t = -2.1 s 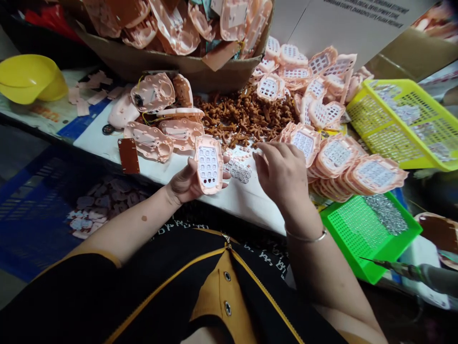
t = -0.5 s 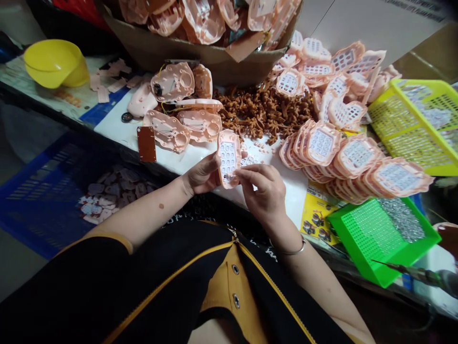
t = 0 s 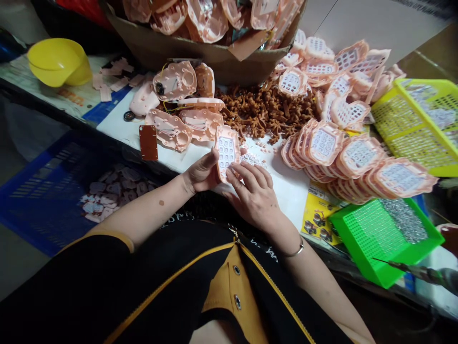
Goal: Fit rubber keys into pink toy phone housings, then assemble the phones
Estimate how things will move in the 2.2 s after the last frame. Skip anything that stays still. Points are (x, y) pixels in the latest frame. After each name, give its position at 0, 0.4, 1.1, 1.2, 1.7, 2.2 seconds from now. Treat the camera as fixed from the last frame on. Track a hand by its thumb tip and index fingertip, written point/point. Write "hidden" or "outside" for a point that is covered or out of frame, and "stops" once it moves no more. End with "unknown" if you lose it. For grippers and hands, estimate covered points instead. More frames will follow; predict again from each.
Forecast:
pink toy phone housing: (227, 153) (243, 151) (387, 175) (412, 174) stops
pink toy phone housing: (292, 81) (292, 81) (292, 81) (292, 81) (290, 79) (292, 102)
left hand: (217, 150)/(245, 153) (221, 155)/(249, 148) (232, 149)/(251, 150) (231, 149)/(251, 150) (225, 154)/(248, 154) (243, 180)/(239, 141)
right hand: (229, 191)/(226, 175) (255, 185)/(245, 179) (383, 159)/(378, 158) (352, 141)/(345, 142) (279, 82)/(281, 90) (308, 93)/(306, 110)

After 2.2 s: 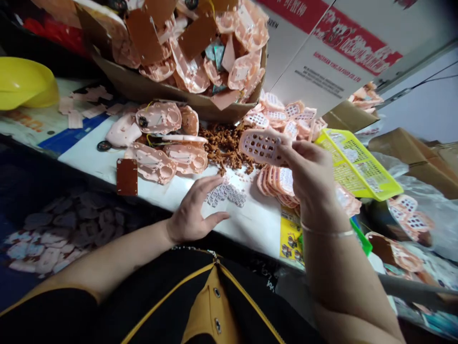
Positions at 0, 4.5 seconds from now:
pink toy phone housing: (263, 146) (202, 191)
left hand: (230, 217)/(225, 180) (189, 164)/(216, 175)
right hand: (276, 144)/(275, 155) (280, 261)/(270, 253)

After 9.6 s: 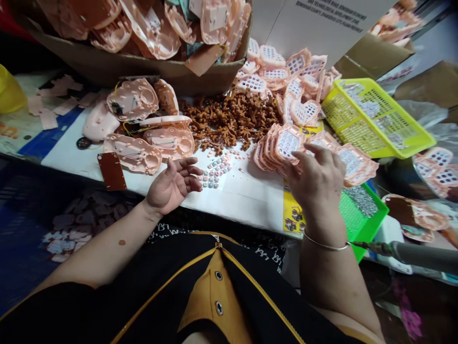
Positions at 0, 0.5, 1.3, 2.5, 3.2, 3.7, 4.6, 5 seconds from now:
pink toy phone housing: (289, 144) (268, 144) (195, 172) (282, 130) (288, 143) stops
pink toy phone housing: (306, 113) (306, 113) (306, 113) (306, 113) (306, 113) (281, 132) (204, 193) (193, 181)
white rubber keypad: (288, 143) (268, 143) (194, 170) (282, 130) (288, 142) stops
left hand: (174, 151)/(195, 161) (200, 157)/(223, 156) (173, 147)/(207, 155) (175, 157)/(211, 156) (182, 159)/(213, 160) (183, 165)/(214, 163) (201, 192)/(218, 190) (170, 150)/(210, 156)
right hand: (287, 161)/(290, 155) (269, 172)/(265, 168) (234, 154)/(229, 155) (276, 164)/(272, 153) (301, 96)/(299, 99) unknown

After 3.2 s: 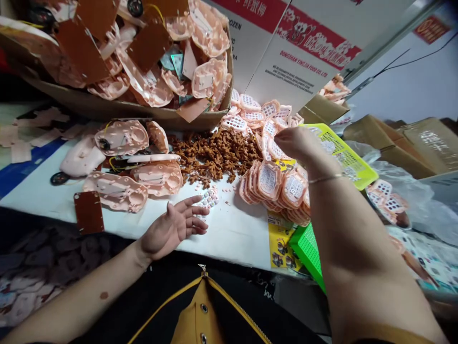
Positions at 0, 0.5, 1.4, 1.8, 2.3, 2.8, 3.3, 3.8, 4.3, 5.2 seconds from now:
pink toy phone housing: (278, 148) (261, 166) (188, 246) (179, 225) (182, 227) (183, 226) (202, 236) (212, 261) (209, 241) (193, 234)
white rubber keypad: (210, 197) (210, 197) (210, 197) (210, 197) (226, 202) (223, 211) (235, 211) (230, 228) (230, 205) (192, 219)
left hand: (171, 202)/(201, 199) (171, 209)/(202, 202) (189, 240)/(206, 232) (159, 190)/(198, 194) (168, 194)/(200, 197) (161, 191)/(199, 196) (189, 208)/(211, 202) (206, 246)/(228, 228) (199, 221)/(218, 208) (177, 208)/(202, 195)

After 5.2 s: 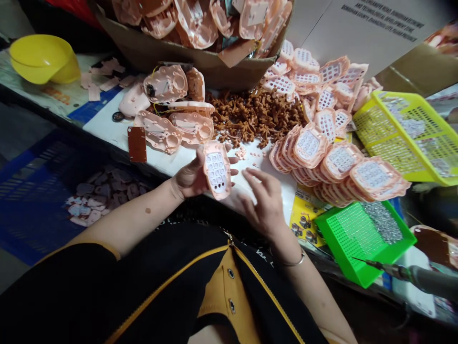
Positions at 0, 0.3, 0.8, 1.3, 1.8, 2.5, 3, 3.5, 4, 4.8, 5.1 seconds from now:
pink toy phone housing: (217, 170) (214, 168) (214, 170) (213, 165) (215, 165) (215, 163) (213, 164) (212, 164) (288, 133) (316, 145) (316, 145)
pink toy phone housing: (326, 125) (326, 125) (326, 125) (326, 125) (326, 125) (326, 125) (326, 125) (326, 125) (326, 125) (326, 125) (312, 111)
white rubber keypad: (217, 168) (214, 165) (214, 168) (213, 163) (214, 163) (215, 162) (213, 163) (212, 163) (289, 133) (316, 145) (316, 145)
left hand: (206, 143)/(230, 144) (200, 137)/(226, 142) (200, 143)/(228, 146) (204, 142)/(227, 142) (203, 140)/(226, 142) (200, 136)/(223, 140) (199, 135)/(224, 141) (196, 134)/(224, 141) (195, 130)/(229, 146) (200, 140)/(230, 150) (199, 141)/(230, 151)
right hand: (238, 193)/(237, 172) (245, 155)/(241, 157) (241, 154)/(235, 148) (248, 148)/(248, 145) (250, 162)/(248, 159) (246, 175)/(244, 169) (225, 185)/(215, 186) (219, 197)/(210, 189) (286, 169)/(279, 158) (336, 95)/(333, 99) (307, 117)/(313, 120)

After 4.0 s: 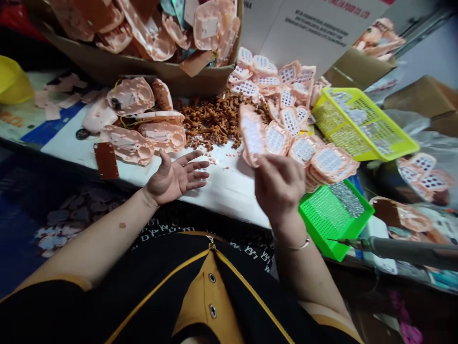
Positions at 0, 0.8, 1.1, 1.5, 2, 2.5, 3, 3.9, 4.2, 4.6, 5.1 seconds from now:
pink toy phone housing: (252, 135) (279, 142) stops
pink toy phone housing: (289, 120) (289, 120) (275, 111) (285, 69) (167, 172) (168, 172) (169, 171) (195, 181) (196, 178) (194, 181) (195, 181)
white rubber keypad: (253, 135) (279, 142) stops
white rubber keypad: hidden (201, 173) (201, 173) (201, 173) (201, 173) (201, 173) (203, 181) (195, 180) stops
left hand: (163, 141)/(201, 153) (168, 151)/(201, 156) (167, 152)/(202, 157) (150, 142)/(187, 150) (145, 150)/(174, 151) (143, 150)/(178, 154) (144, 153)/(177, 156) (184, 176)/(200, 175) (180, 174)/(206, 170) (175, 176)/(205, 175) (174, 163)/(207, 172)
right hand: (253, 168)/(246, 158) (288, 97)/(287, 100) (271, 117)/(277, 119) (283, 74)/(297, 106) (185, 188)/(184, 183) (200, 170)/(198, 163) (203, 189)/(203, 172) (195, 189)/(187, 179) (191, 198)/(185, 183) (188, 206)/(185, 185) (198, 206)/(188, 195)

